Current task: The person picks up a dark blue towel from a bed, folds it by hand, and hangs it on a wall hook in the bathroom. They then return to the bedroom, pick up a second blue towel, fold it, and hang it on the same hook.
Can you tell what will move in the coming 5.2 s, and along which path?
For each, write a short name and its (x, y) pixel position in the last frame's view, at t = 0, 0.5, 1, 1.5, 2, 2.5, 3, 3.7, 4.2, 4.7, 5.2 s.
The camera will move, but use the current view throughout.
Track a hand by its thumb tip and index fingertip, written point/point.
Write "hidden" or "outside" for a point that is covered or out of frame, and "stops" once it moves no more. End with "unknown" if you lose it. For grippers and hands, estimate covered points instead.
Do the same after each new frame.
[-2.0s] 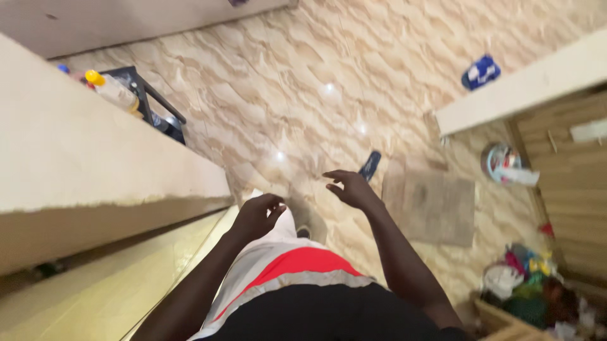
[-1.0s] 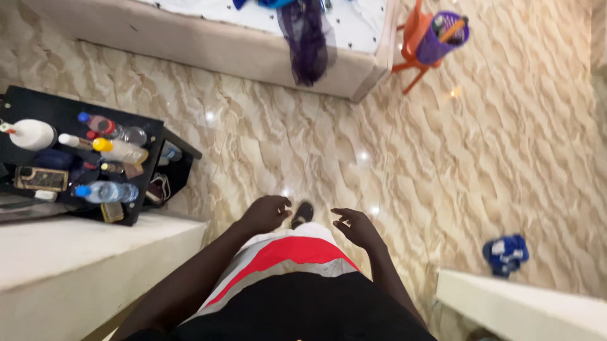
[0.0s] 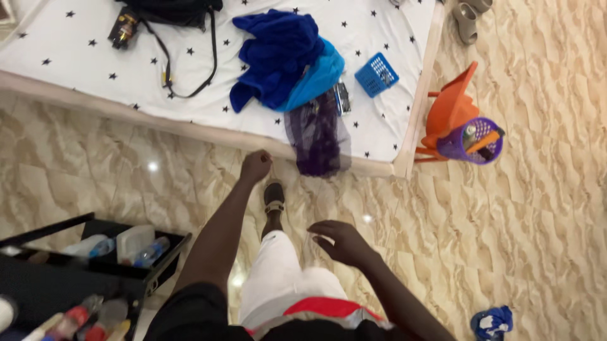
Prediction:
dark blue towel: (275, 57) (275, 57) (277, 54) (272, 58) (281, 37) (300, 85) (267, 180) (227, 236) (306, 220) (350, 254) (329, 221)
left hand: (274, 156)/(272, 155) (271, 55)/(259, 64) (261, 34)/(256, 30) (284, 60)/(279, 64) (304, 20)/(286, 12) (472, 152)/(484, 123) (361, 338)/outside outside outside outside outside
right hand: (315, 239)/(310, 230) (315, 189)/(311, 180) (324, 167)/(320, 154) (341, 180)/(334, 171) (376, 164)/(369, 153) (364, 153)/(356, 133) (422, 239)/(413, 223) outside/(320, 340) (384, 320)/(378, 299) outside (393, 303)/(389, 298)

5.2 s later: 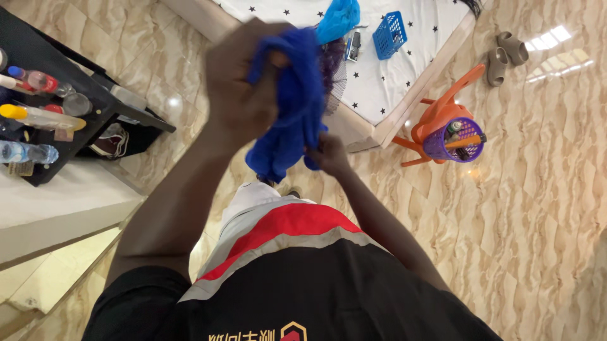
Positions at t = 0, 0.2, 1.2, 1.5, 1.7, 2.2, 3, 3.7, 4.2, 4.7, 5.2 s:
dark blue towel: (292, 109) (257, 102) (237, 95) (216, 81) (200, 99) (217, 155) outside outside outside outside outside
left hand: (278, 49)/(289, 40) (193, 28)/(204, 42) (212, 73)/(208, 79) (189, 93)/(189, 96) (208, 114)/(186, 100) (208, 167)/(204, 160) outside outside outside outside outside
right hand: (308, 149)/(307, 144) (310, 165)/(312, 162) (282, 111)/(278, 101) (283, 62)/(282, 65) (240, 55)/(235, 55) (216, 135)/(203, 128) (156, 337)/(134, 338) outside outside outside outside

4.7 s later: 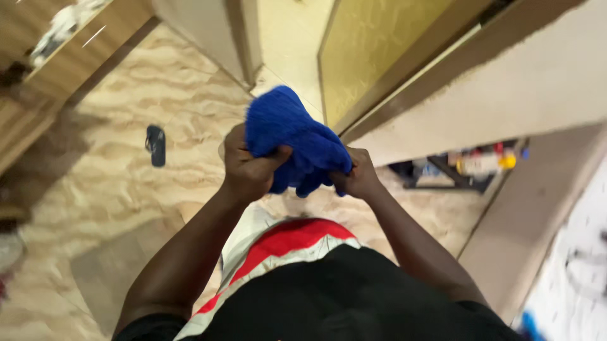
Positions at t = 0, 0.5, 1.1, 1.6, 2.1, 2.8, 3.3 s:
dark blue towel: (296, 142) (305, 92) (279, 18) outside outside outside outside
left hand: (290, 143)/(289, 131) (286, 104)/(318, 60) outside outside outside outside outside
right hand: (332, 173)/(327, 165) (317, 114)/(326, 104) (324, 79)/(328, 78) (322, 10)/(339, 6) outside (276, 51)/(281, 55) outside

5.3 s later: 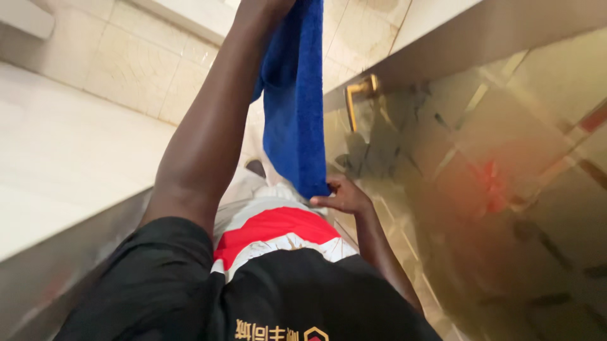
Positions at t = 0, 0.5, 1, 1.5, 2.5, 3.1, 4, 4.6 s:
dark blue towel: (294, 99) (294, 8) outside outside outside outside outside outside
right hand: (312, 201)/(312, 190) (321, 135)/(327, 102) (316, 90)/(313, 83) outside outside outside outside outside

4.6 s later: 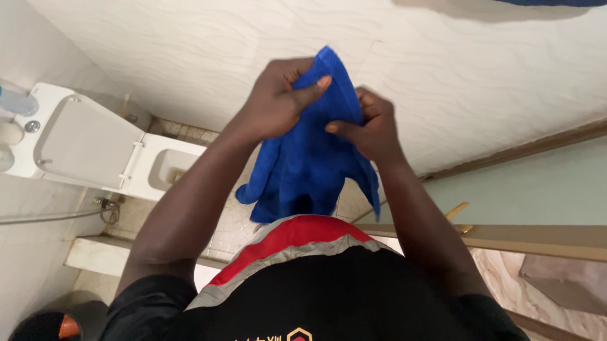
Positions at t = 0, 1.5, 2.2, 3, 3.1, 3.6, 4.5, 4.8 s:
dark blue towel: (308, 152) (319, 130) (299, 139) (301, 131) (301, 132) (312, 100) (353, 145) (347, 133)
left hand: (328, 79)/(334, 80) (197, 33)/(182, 23) (120, 96)/(141, 108) (110, 69)/(125, 72) (150, 74)/(144, 68) (363, 120)/(360, 101) (303, 143)/(304, 138) (291, 109)/(277, 105)
right hand: (330, 124)/(333, 107) (465, 96)/(454, 94) (432, 83)/(447, 90) (463, 67)/(474, 71) (448, 68)/(456, 71) (362, 113)/(363, 96) (430, 115)/(438, 101) (434, 109)/(442, 99)

